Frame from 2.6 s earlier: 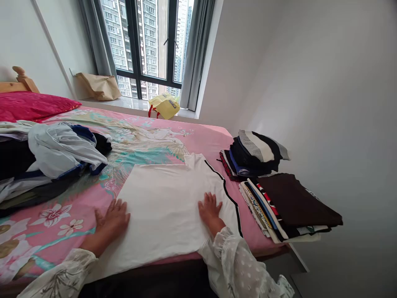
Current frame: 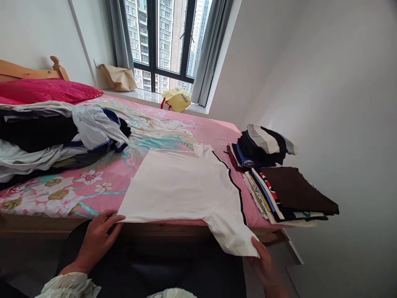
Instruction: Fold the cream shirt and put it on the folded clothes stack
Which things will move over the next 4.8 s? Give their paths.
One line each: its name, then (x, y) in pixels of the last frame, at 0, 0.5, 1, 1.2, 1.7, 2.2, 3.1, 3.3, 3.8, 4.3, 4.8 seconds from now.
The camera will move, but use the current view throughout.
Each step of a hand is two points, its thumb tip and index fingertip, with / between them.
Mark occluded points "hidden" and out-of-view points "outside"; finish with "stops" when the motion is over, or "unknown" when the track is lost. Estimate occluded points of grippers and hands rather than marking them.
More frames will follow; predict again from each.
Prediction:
cream T-shirt with black trim: (185, 189) (185, 174) stops
left hand: (122, 225)/(124, 218) (141, 174)/(138, 174) (140, 185)/(133, 188) (138, 186)/(134, 184) (138, 185)/(132, 183) (138, 184)/(133, 181) (138, 185)/(133, 188) (136, 184)/(132, 189) (139, 181)/(135, 185) (142, 176)/(140, 174) (144, 175)/(146, 172)
right hand: (252, 238)/(244, 234) (248, 167)/(241, 170) (239, 192)/(239, 199) (236, 195)/(238, 200) (237, 192)/(237, 197) (236, 193)/(236, 198) (235, 194)/(236, 198) (235, 194)/(236, 199) (226, 174)/(227, 173) (225, 169)/(224, 169) (215, 167)/(216, 165)

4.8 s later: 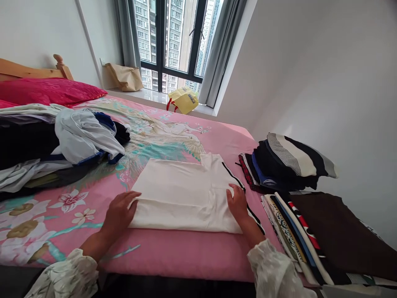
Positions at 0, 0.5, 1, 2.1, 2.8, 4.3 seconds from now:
cream T-shirt with black trim: (186, 197) (184, 197) (184, 197) (184, 197) (178, 195) (184, 204)
left hand: (137, 201)/(141, 195) (144, 222)/(143, 205) (163, 214)/(163, 198) (158, 165)/(159, 160) (154, 166)/(158, 162) (147, 199)/(152, 191)
right hand: (229, 191)/(229, 186) (229, 233)/(233, 219) (212, 208)/(216, 197) (209, 173)/(211, 168) (214, 162)/(213, 160) (227, 209)/(218, 201)

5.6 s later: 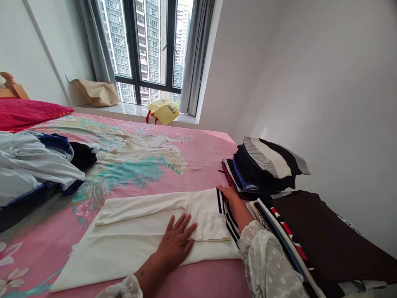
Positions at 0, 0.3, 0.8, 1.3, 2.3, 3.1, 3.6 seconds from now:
cream T-shirt with black trim: (155, 229) (156, 229) (156, 234) (156, 234) (156, 234) (156, 234) (156, 269)
left hand: (190, 241)/(197, 225) (191, 240)/(197, 225) (193, 240)/(198, 223) (190, 261)/(193, 234) outside (62, 286)/(67, 269) (59, 276)/(76, 273)
right hand: (216, 187)/(217, 191) (215, 187)/(216, 189) (204, 208)/(210, 197) (207, 245)/(211, 223) (240, 290)/(218, 265) (139, 245)/(150, 224) (109, 257)/(119, 233)

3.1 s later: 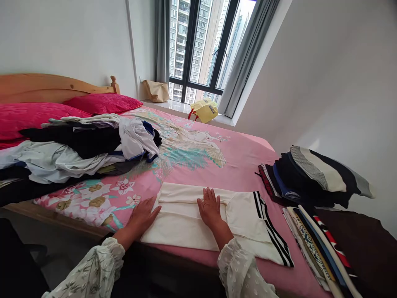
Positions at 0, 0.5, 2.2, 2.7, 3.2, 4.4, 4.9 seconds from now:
cream T-shirt with black trim: (208, 220) (212, 219) (232, 215) (232, 215) (234, 213) (232, 218) (242, 212)
left hand: (159, 207)/(157, 201) (166, 198)/(168, 202) (269, 216)/(261, 204) (270, 216)/(261, 204) (268, 213)/(261, 203) (219, 198)/(213, 193) (262, 193)/(260, 191)
right hand: (199, 201)/(203, 192) (184, 201)/(186, 190) unknown

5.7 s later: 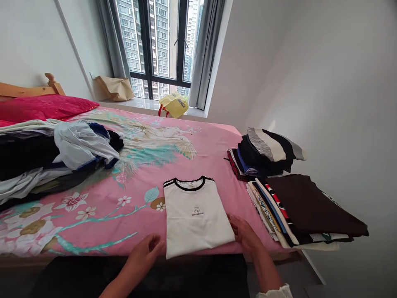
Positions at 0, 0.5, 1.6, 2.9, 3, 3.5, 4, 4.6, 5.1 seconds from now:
cream T-shirt with black trim: (196, 215) (195, 220) (195, 221) (195, 221) (195, 222) (196, 222) (196, 221) (195, 226) (191, 243)
left hand: (163, 241)/(161, 243) (169, 243)/(162, 250) (170, 203)/(167, 208) (173, 212)/(164, 217) (173, 213)/(164, 220) (174, 252)/(169, 256) (172, 258)/(166, 266) (169, 263)/(165, 260) (161, 262)/(168, 260)
right hand: (229, 216)/(224, 215) (225, 233)/(225, 233) (214, 200)/(215, 203) (218, 208)/(219, 211) (219, 210)/(220, 214) (228, 239)/(232, 244) (232, 247)/(230, 250) (227, 251)/(230, 248) (224, 273)/(221, 273)

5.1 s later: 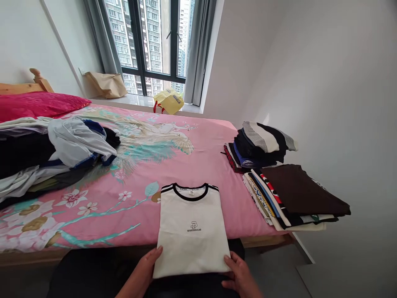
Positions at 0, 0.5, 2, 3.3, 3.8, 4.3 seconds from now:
cream T-shirt with black trim: (192, 230) (192, 231) hidden (185, 215) (213, 212) (190, 205)
left hand: (165, 247)/(171, 246) (168, 230)/(174, 237) unknown
right hand: (223, 254)/(221, 256) (221, 244)/(215, 244) unknown

